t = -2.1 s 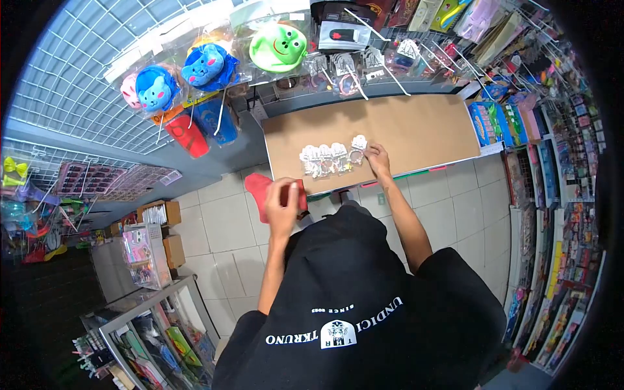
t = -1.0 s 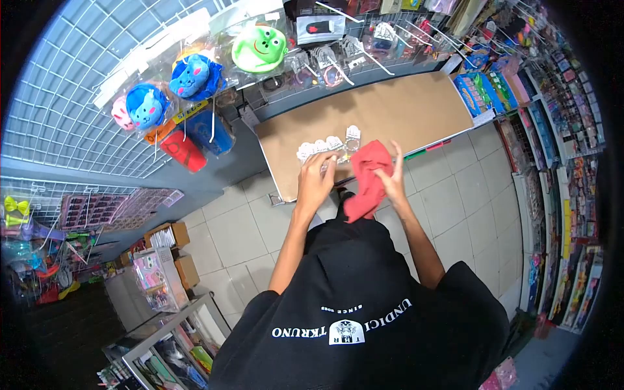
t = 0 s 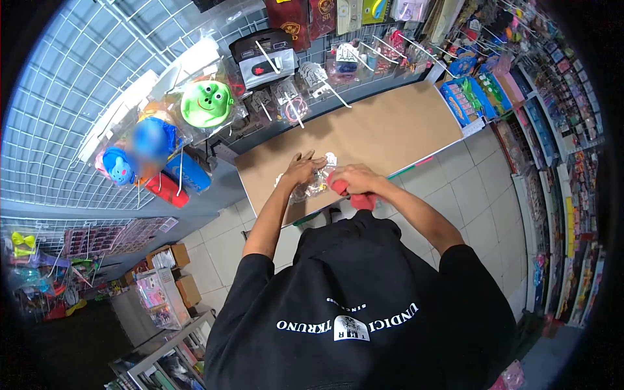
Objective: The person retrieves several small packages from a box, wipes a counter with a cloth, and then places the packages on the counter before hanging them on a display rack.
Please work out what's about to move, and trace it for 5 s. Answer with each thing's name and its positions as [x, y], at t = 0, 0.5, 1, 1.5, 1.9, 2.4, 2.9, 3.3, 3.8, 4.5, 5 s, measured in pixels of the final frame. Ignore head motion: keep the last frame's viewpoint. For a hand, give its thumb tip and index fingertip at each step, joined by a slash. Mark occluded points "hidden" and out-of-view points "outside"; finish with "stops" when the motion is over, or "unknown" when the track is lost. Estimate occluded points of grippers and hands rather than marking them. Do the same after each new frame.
red cloth: [351, 191] [347, 189] [371, 191] [343, 184] [360, 178] [374, 170] [347, 171] [352, 175] [346, 171] [399, 158] [385, 170]
small clear packet with white header: [331, 163] [331, 163] [331, 163] [341, 157] [362, 152] stops
small clear packet with white header and yellow charm: [320, 179] [320, 179] [320, 179] [319, 183] [322, 184] [332, 156] [315, 148] [323, 152] [316, 152] [322, 149] [322, 149]
small clear packet with white header: [314, 184] [314, 184] [314, 184] [314, 184] [314, 184] [314, 184] [314, 184] [314, 184] [314, 184] [327, 188] [323, 172]
left hand: [311, 177]/[326, 164] [308, 178]/[327, 163] [335, 163]/[335, 149] [311, 181]/[306, 169] [315, 181]/[310, 171] [330, 155]/[324, 153] [314, 153]/[309, 155] [315, 156]/[309, 155] [312, 156]/[308, 154] [326, 188]/[323, 175] [315, 168]/[310, 167]
right hand: [348, 190]/[330, 179] [345, 192]/[330, 184] [372, 188]/[362, 173] [343, 180]/[334, 164] [363, 174]/[354, 157] [379, 157]/[370, 142] [331, 160]/[322, 142] [345, 174]/[336, 169] [334, 176]/[325, 166] [412, 148]/[407, 140] [388, 161]/[381, 145]

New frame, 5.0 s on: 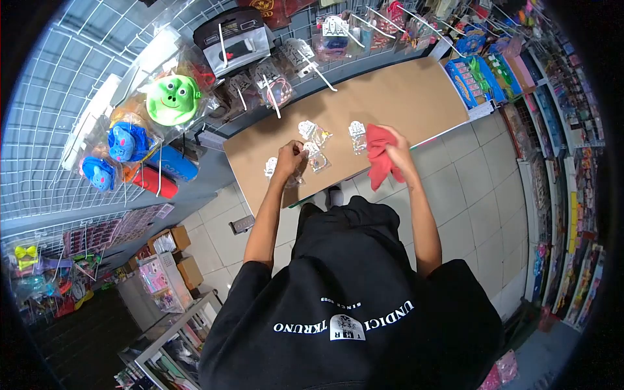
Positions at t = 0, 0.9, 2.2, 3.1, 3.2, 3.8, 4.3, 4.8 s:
red cloth: [381, 155] [344, 165] [327, 171] [347, 163] [349, 153] [322, 167] [326, 146] [364, 148]
small clear packet with white header: [315, 156] [313, 153] [298, 144] stops
small clear packet with white header: hidden hidden [298, 162] [292, 160] [290, 151] [296, 164] [300, 174] [304, 148]
left hand: [306, 151]/[301, 151] [307, 149]/[303, 146] [297, 161]/[290, 158] [292, 154]/[289, 150] [294, 169]/[292, 164] [299, 195]/[298, 192] [299, 188]/[296, 186] [290, 150]/[285, 141]
right hand: [385, 145]/[378, 128] [345, 167]/[333, 163] [321, 184]/[308, 179] [354, 162]/[337, 151] [354, 146]/[339, 132] [314, 181]/[294, 172] [326, 130]/[317, 120] [376, 130]/[364, 127]

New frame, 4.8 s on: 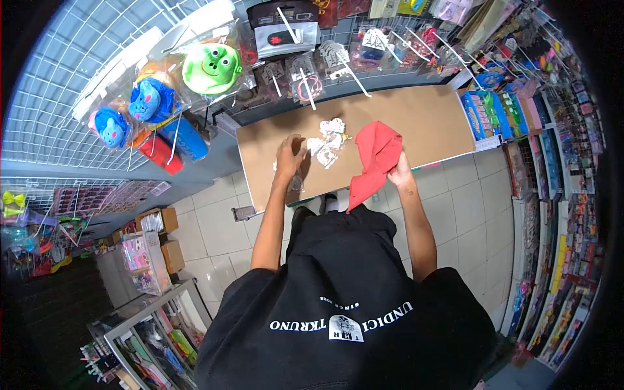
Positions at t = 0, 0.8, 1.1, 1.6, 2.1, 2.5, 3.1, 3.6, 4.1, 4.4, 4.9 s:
red cloth: [375, 159] [342, 171] [330, 174] [343, 179] [309, 175] [314, 183] [246, 195] [240, 218] stops
small clear packet with white header: hidden [309, 170] [301, 158] [306, 160] stops
small clear packet with white header: [293, 179] [293, 179] [293, 179] [293, 179] [269, 166] [280, 168] [278, 166] [278, 166] [281, 172] [273, 157] [182, 181]
left hand: [304, 148]/[301, 139] [300, 163]/[297, 165] [294, 162]/[293, 161] [295, 154]/[293, 154] [276, 165]/[274, 158] [280, 165]/[274, 159] [294, 216]/[290, 206] [283, 240]/[282, 234] [270, 247]/[268, 241] [251, 245]/[255, 242] [256, 221]/[247, 211]
right hand: [390, 144]/[379, 139] [340, 159]/[330, 142] [317, 185]/[300, 169] [344, 181]/[326, 174] [292, 183]/[280, 165] [309, 197]/[290, 196] [255, 208]/[229, 182] [251, 206]/[251, 186] [282, 176]/[288, 159] [272, 160]/[274, 152] [187, 178]/[191, 161]

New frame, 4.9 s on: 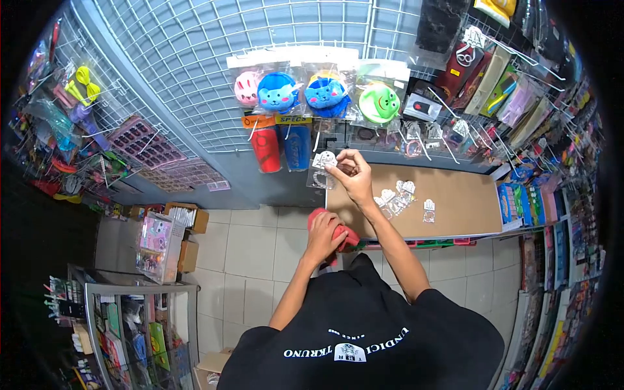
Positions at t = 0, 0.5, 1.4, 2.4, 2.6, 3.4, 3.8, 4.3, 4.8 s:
small clear packet with white header: [393, 202] [393, 202] [393, 202] [393, 202] [393, 202] [397, 197] [394, 200] [361, 211] [345, 213]
small clear packet with white header: [383, 207] [383, 207] [383, 207] [381, 209] [381, 209] [388, 198] [390, 198] [359, 209] [343, 211]
small clear packet with white header: [322, 170] [312, 168] [321, 135] hidden hidden hidden hidden hidden hidden
left hand: [346, 234]/[342, 224] [346, 234]/[341, 224] [346, 233]/[341, 223] [347, 230]/[343, 224] [346, 231]/[342, 224] [346, 232]/[342, 224] [346, 232]/[341, 223] [352, 207]/[347, 204] [338, 203]/[336, 206]
right hand: [328, 169]/[338, 158] [318, 163]/[323, 154] [335, 169]/[351, 155] [387, 211]/[391, 207] [383, 217]/[393, 210] [392, 193]/[400, 190] [388, 199]/[396, 189] [361, 206]/[361, 195] [349, 205]/[345, 196]

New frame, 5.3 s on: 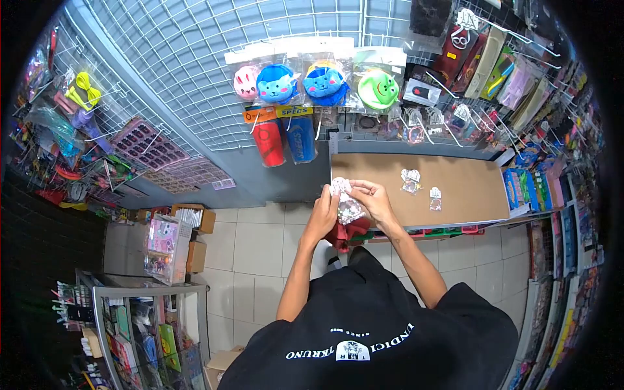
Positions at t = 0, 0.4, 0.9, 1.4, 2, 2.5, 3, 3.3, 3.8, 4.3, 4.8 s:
red cloth: [347, 232] [350, 225] [342, 225] [349, 224] [361, 215] [366, 211] [360, 208] [361, 209] [359, 210] [356, 211] [354, 210]
small clear packet with white header: [435, 199] [435, 199] [435, 199] [435, 199] [435, 199] [435, 198] [427, 192] [413, 181] [407, 179] [413, 181] [405, 182]
small clear packet with white header: [346, 201] [328, 174] [319, 160] [324, 131] hidden hidden hidden hidden hidden hidden hidden
small clear packet with white header: [345, 200] [327, 172] [314, 158] [322, 129] hidden hidden hidden hidden hidden hidden hidden
left hand: [336, 192]/[335, 192] [334, 204]/[335, 203] stops
right hand: [350, 190]/[347, 183] [334, 163]/[334, 154] [326, 151]/[327, 143] [330, 125]/[330, 122] [385, 192]/[385, 190] [435, 200]/[445, 197] [430, 185]/[429, 185] [417, 176]/[417, 177] [410, 177]/[414, 174] [413, 176]/[411, 176] [407, 180]/[411, 172]

